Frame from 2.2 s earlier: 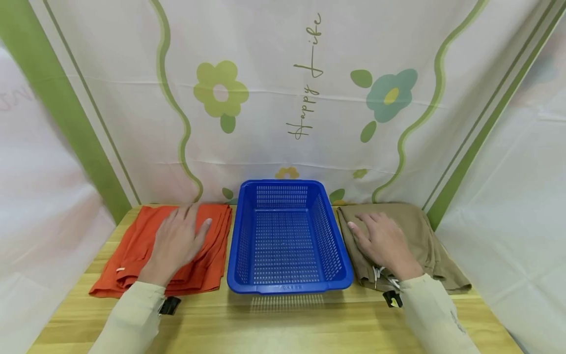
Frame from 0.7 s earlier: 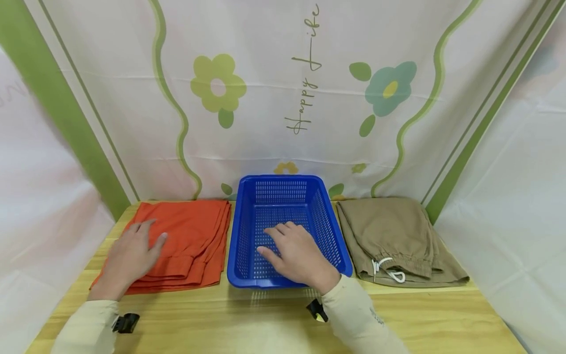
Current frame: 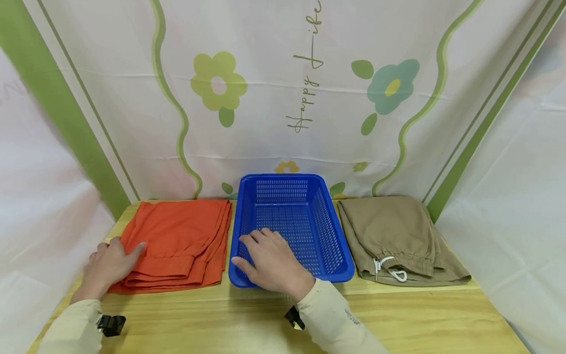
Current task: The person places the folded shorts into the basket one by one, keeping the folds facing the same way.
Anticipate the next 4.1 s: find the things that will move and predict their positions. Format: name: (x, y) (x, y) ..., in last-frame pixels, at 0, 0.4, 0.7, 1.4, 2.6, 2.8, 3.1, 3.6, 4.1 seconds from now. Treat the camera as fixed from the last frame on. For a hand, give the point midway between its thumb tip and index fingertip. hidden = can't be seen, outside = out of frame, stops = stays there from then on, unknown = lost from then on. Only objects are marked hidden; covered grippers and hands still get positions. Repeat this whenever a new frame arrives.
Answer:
orange folded shorts: (172, 242) (172, 242) (172, 242) (172, 242) (169, 252) (166, 257) (163, 265) (161, 270) (157, 275)
left hand: (125, 243) (125, 248) (124, 249) (126, 252) (130, 259) (132, 268) (134, 274) (132, 271) (125, 265)
right hand: (234, 252) (216, 258) (189, 273) (178, 273) (210, 252) (208, 254) (200, 259) (210, 257) (198, 267)

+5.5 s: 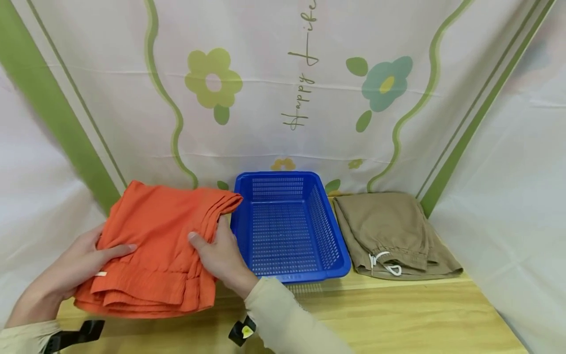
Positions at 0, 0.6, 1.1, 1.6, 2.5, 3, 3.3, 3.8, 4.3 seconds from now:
orange folded shorts: (155, 248) (206, 240) (241, 234) (266, 225) (281, 219) (286, 212) (287, 212) (286, 218) (285, 228)
left hand: (128, 233) (178, 227) (212, 225) (236, 215) (251, 208) (255, 198) (254, 197) (253, 203) (254, 220)
right hand: (196, 221) (244, 214) (276, 208) (298, 198) (310, 195) (318, 188) (318, 188) (316, 195) (313, 206)

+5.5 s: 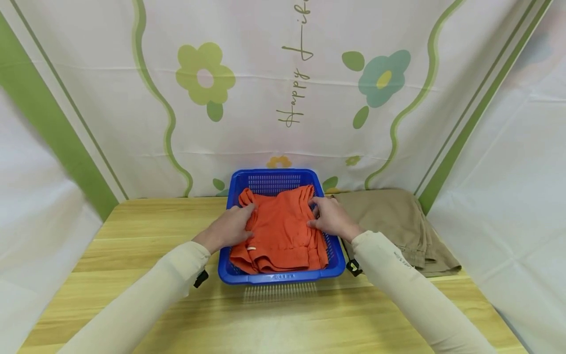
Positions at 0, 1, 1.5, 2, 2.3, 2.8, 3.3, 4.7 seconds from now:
left hand: (254, 223) (250, 248) (250, 249) (253, 248) (252, 247) (253, 247) (262, 239) (384, 304)

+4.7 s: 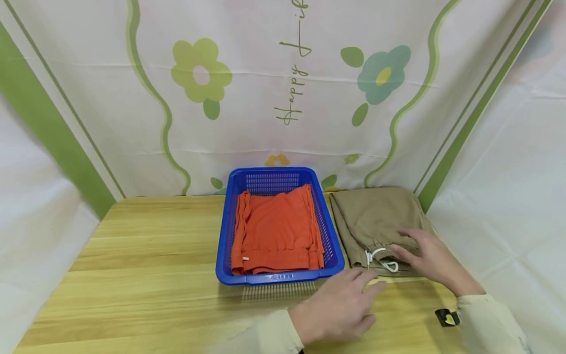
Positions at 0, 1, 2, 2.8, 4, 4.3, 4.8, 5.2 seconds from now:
khaki folded shorts with white drawstring: (386, 229) (386, 229) (390, 244) (399, 273) (402, 280) (406, 284) (411, 270) (396, 260)
left hand: (383, 303) (374, 270) (374, 295) (372, 298) (368, 272) (377, 276) (382, 264) (363, 248)
right hand: (397, 240) (422, 230) (421, 244) (439, 269) unknown

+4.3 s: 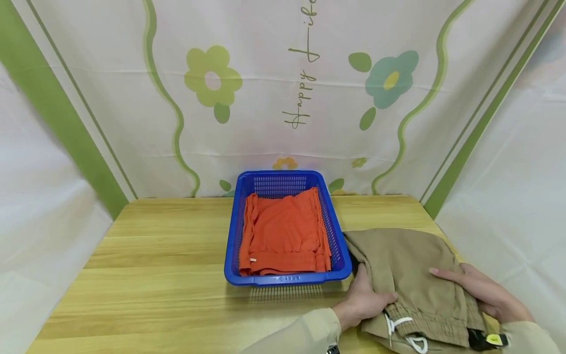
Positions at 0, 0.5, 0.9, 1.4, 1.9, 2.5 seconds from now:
khaki folded shorts with white drawstring: (414, 288) (419, 274) (402, 263) (356, 241) (316, 221) (293, 210)
left hand: (384, 280) (390, 268) (370, 252) (319, 230) (281, 209) (258, 198)
right hand: (437, 271) (456, 257) (445, 243) (396, 216) (353, 195) (323, 186)

